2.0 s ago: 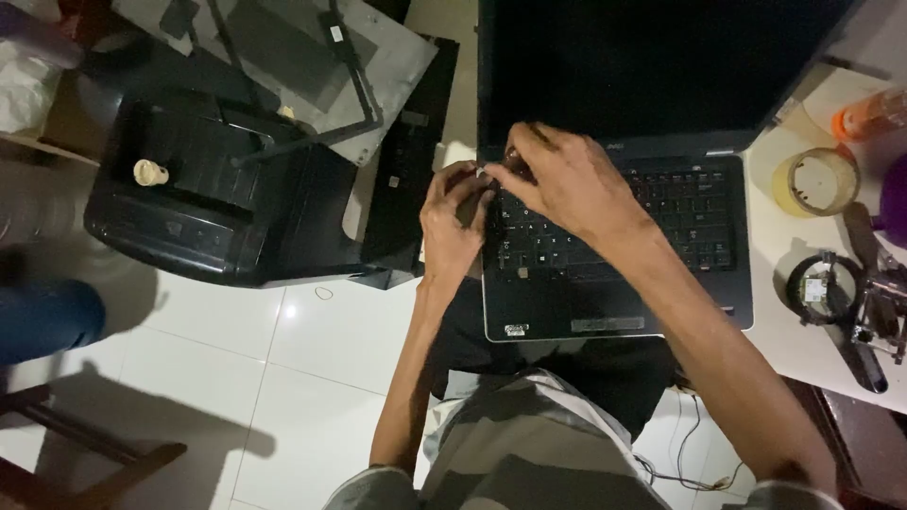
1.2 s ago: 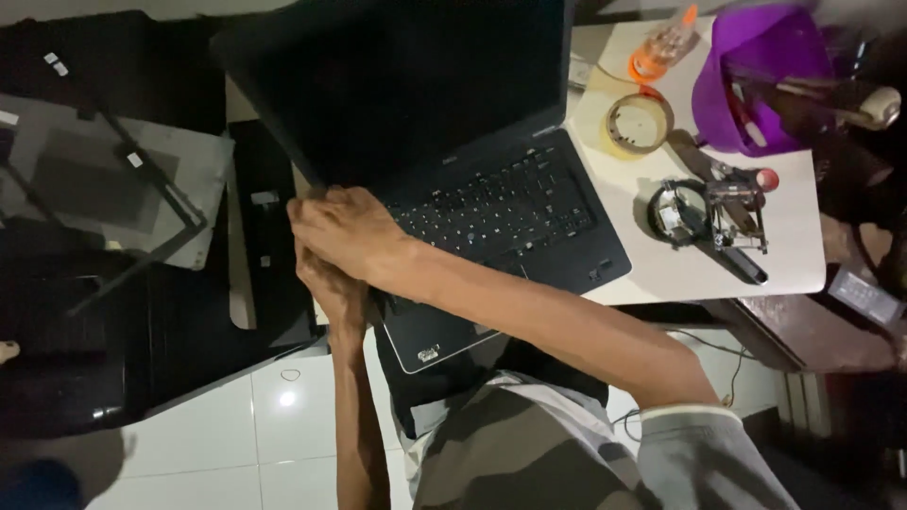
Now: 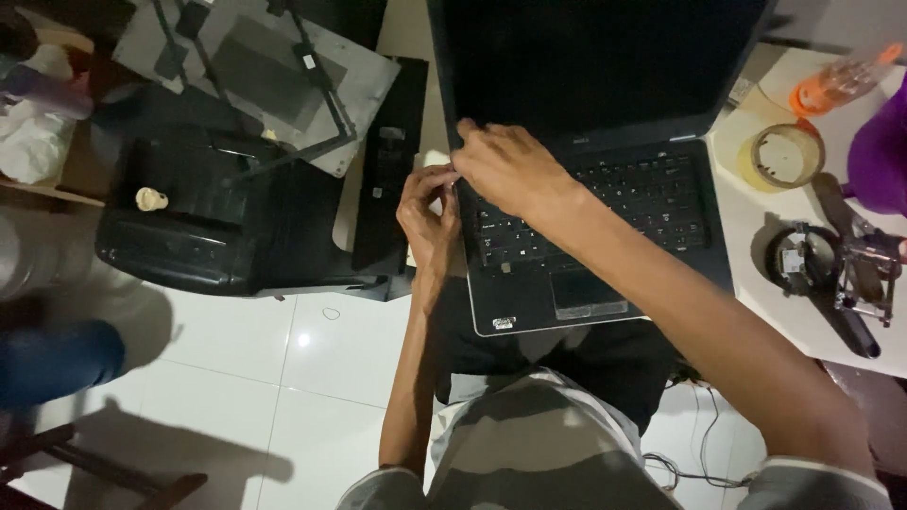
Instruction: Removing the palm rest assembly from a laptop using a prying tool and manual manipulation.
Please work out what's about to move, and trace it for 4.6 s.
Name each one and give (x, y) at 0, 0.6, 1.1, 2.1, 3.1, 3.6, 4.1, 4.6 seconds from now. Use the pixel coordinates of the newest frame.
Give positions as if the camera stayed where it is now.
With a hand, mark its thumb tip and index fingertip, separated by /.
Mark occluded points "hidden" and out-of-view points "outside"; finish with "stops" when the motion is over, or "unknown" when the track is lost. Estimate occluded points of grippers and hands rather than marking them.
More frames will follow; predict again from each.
small screwdriver with brown and orange handle: (465, 142) (475, 158) (471, 169) (477, 170) (484, 170) stops
right hand: (453, 168)/(473, 166) (460, 156)/(478, 157) (481, 174)/(495, 166) (487, 170)/(499, 169) (495, 169)/(506, 173) (484, 174)/(497, 172) (486, 174)/(500, 175) (492, 181)/(498, 175)

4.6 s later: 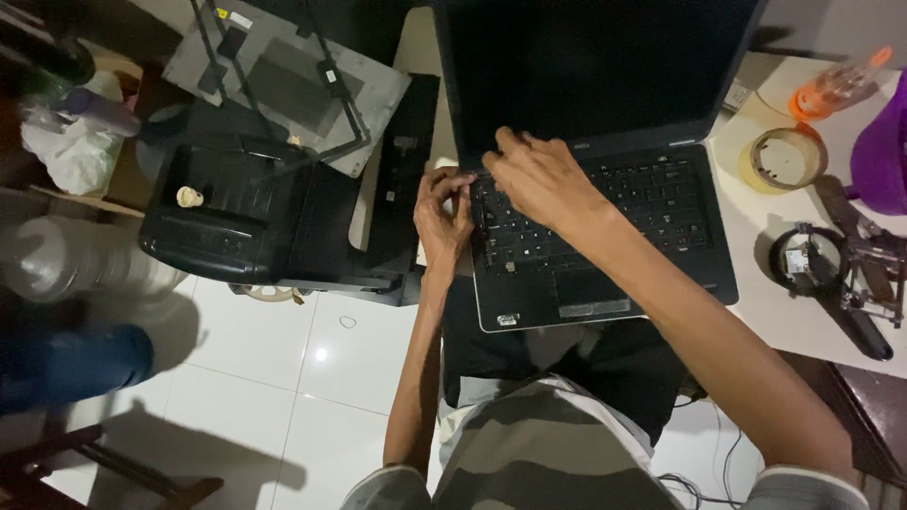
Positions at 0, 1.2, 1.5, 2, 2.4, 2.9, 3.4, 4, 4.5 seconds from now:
small screwdriver with brown and orange handle: (489, 167) (486, 168) (490, 168) (492, 169) (495, 171) (507, 175) (635, 191) (788, 260) (775, 259)
left hand: (464, 188)/(472, 176) (464, 187)/(472, 178) (463, 187)/(470, 177) (462, 186)/(471, 173) (466, 188)/(471, 173) (485, 190)/(476, 178) (544, 174)/(542, 172) (787, 153)/(803, 147) (773, 151)/(774, 149)
right hand: (496, 181)/(502, 176) (500, 183)/(502, 175) (500, 182)/(507, 178) (501, 181)/(512, 178) (497, 177)/(516, 175) (515, 185)/(522, 177) (628, 192)/(629, 179) (786, 255)/(794, 241) (770, 258)/(779, 248)

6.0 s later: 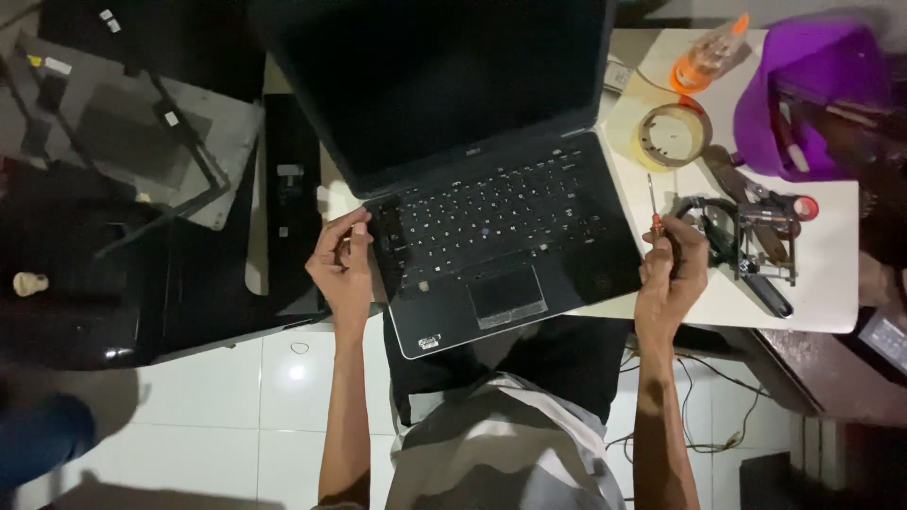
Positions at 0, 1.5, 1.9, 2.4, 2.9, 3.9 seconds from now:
small screwdriver with brown and orange handle: (658, 224) (638, 225) (632, 232) (633, 230) (599, 235) (490, 258)
left hand: (359, 222)/(362, 209) (357, 276)/(371, 262) (367, 281)/(388, 253) (383, 289)/(396, 252) (409, 272)/(403, 241) (454, 288)/(436, 275)
right hand: (670, 237)/(667, 217) (636, 240)/(645, 220) (637, 241)/(638, 220) (648, 240)/(631, 237) (620, 232)/(613, 224) (480, 256)/(481, 256)

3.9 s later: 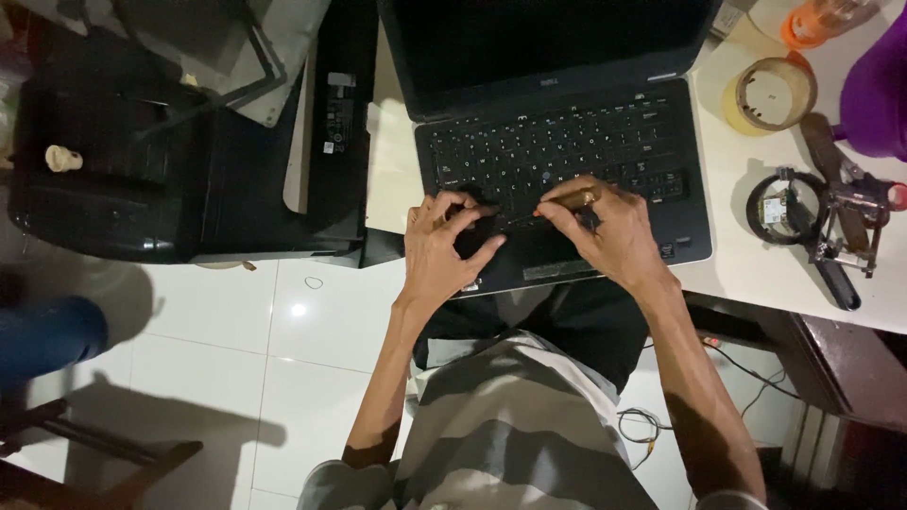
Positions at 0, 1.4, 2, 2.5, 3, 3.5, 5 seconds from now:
small screwdriver with brown and orange handle: (553, 207) (530, 202) (527, 202) (521, 204) (504, 195) (494, 189) (490, 198)
left hand: (504, 236)/(486, 221) (502, 236)/(501, 224) (488, 222)/(493, 210) (512, 227)/(517, 221) (510, 229)/(500, 227) (523, 240)/(487, 235) (499, 238)/(492, 222)
right hand: (542, 204)/(542, 204) (513, 216)/(519, 210) (515, 218)/(523, 209) (499, 215)/(536, 213) (498, 200)/(515, 213) (492, 232)/(492, 216) (512, 219)/(522, 223)

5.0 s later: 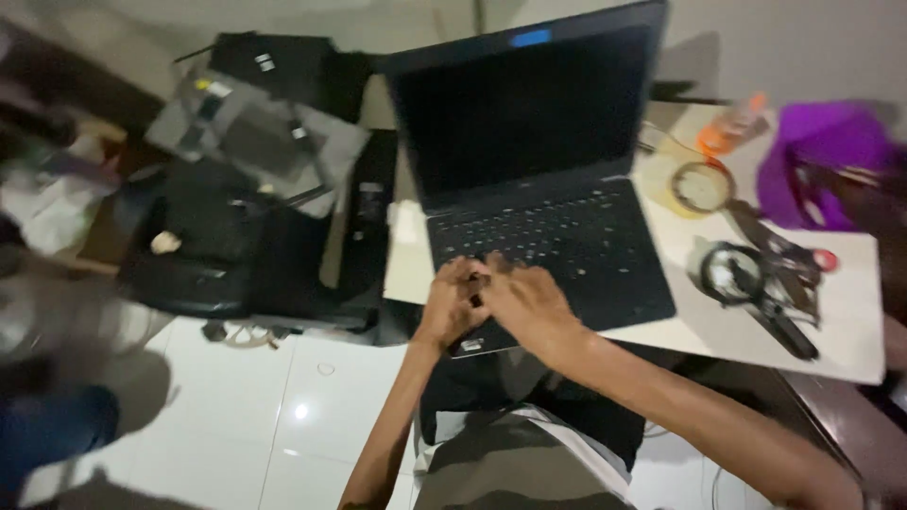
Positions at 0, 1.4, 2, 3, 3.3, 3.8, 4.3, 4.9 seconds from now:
small screwdriver with brown and orange handle: (485, 271) (498, 263) (499, 263) (505, 270) (507, 269) (502, 270) (504, 271) (631, 248)
left hand: (493, 303)/(487, 290) (506, 305)/(494, 279) (507, 304)/(493, 283) (505, 304)/(496, 280) (505, 305)/(499, 280) (506, 304)/(498, 280) (506, 298)/(501, 281) (552, 242)/(552, 243)
right hand: (504, 286)/(513, 291) (510, 286)/(507, 285) (517, 283)/(509, 276) (523, 281)/(523, 287) (526, 283)/(523, 285) (514, 282)/(518, 283) (518, 280)/(517, 274) (622, 250)/(627, 234)

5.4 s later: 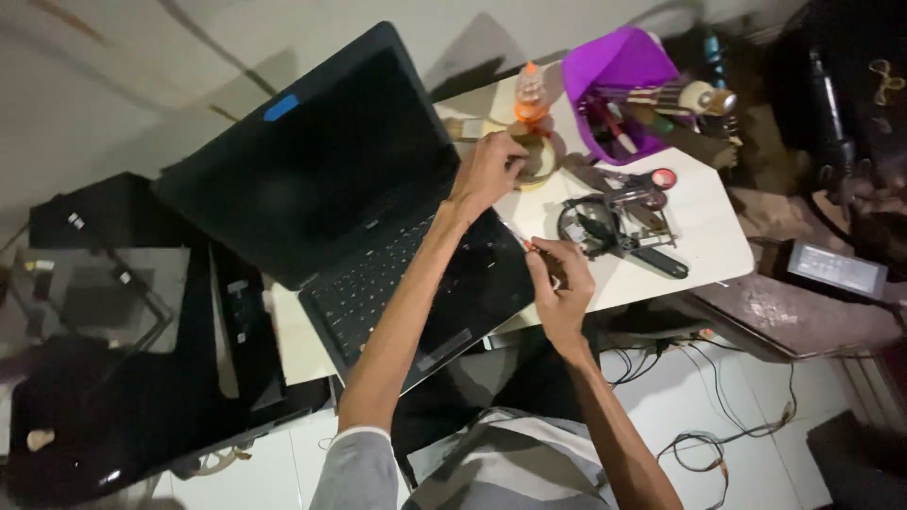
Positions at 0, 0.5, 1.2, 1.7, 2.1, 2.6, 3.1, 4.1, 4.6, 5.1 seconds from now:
small screwdriver with brown and orange handle: (537, 251) (534, 252) (515, 253) (456, 268) (445, 270) (441, 270) (437, 273) (431, 276) (421, 279) (413, 276)
left hand: (524, 156)/(529, 152) (525, 154)/(530, 149) (402, 268)/(408, 256) (416, 304)/(423, 296) (435, 296)/(443, 291) (437, 290)/(438, 292) (435, 296)/(443, 287) (435, 296)/(440, 289) (437, 296)/(438, 290) (442, 289)/(434, 294)
right hand: (537, 252)/(537, 242) (534, 251)/(535, 240) (513, 258)/(521, 237) (437, 276)/(447, 271) (435, 282)/(439, 276) (437, 283)/(444, 275) (422, 287)/(438, 274) (428, 296)/(432, 273) (412, 295)/(405, 271) (417, 291)/(420, 266)

